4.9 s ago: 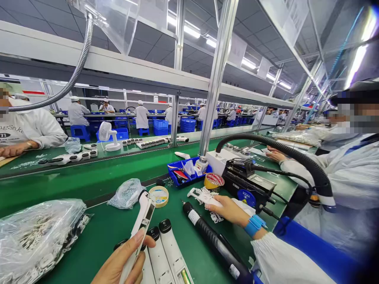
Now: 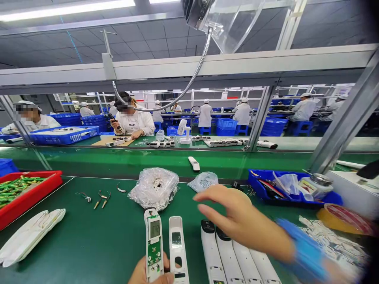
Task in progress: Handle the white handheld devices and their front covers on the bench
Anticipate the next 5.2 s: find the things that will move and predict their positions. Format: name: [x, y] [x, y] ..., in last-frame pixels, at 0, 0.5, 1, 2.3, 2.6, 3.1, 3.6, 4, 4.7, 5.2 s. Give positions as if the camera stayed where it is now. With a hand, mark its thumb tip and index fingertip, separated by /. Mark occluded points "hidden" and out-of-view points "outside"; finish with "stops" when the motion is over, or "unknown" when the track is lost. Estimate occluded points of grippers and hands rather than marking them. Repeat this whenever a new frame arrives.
white handheld device body with exposed circuit board: hidden hidden [159, 232] [185, 234] [183, 236] [179, 235] [180, 236] stops
white front cover with display window: hidden hidden [184, 239] [217, 253] [217, 250] [283, 261] [287, 264] [290, 267] [300, 273] [304, 273]
small white plastic button insert: hidden hidden [200, 210] [216, 250] [217, 247] hidden hidden hidden hidden hidden
right hand: [190, 201]/[186, 198] [153, 179]/[155, 178] [201, 205]/[199, 199] [226, 255]/[225, 236] [226, 254]/[217, 239] [279, 267]/[260, 247] [279, 265]/[262, 251] [282, 270]/outside [292, 283]/outside outside

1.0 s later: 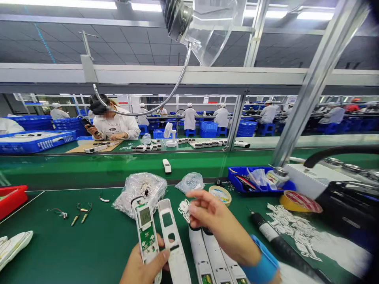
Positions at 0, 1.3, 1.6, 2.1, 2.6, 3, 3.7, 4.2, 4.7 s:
white handheld device body with exposed circuit board: [147, 238] [174, 235] [172, 237] [168, 237] [169, 238] stops
white front cover with display window: [172, 241] [202, 247] [203, 245] [254, 243] [257, 244] [260, 247] [267, 250] stops
small white plastic button insert: [186, 210] [202, 245] [203, 242] hidden hidden hidden hidden hidden hidden
left hand: [174, 242]/[166, 241] [198, 244]/[189, 247] [200, 251]/[195, 254] [194, 246]/[192, 257] [195, 246]/[192, 257] [196, 247]/[192, 256] [194, 248]/[193, 260] stops
right hand: [187, 205]/[185, 199] [210, 247]/[209, 230] [211, 247]/[203, 234] [252, 249]/[237, 234] [252, 247]/[238, 237] [254, 251]/[266, 273] [262, 260]/[277, 282] [262, 261]/outside [256, 252]/[279, 283]

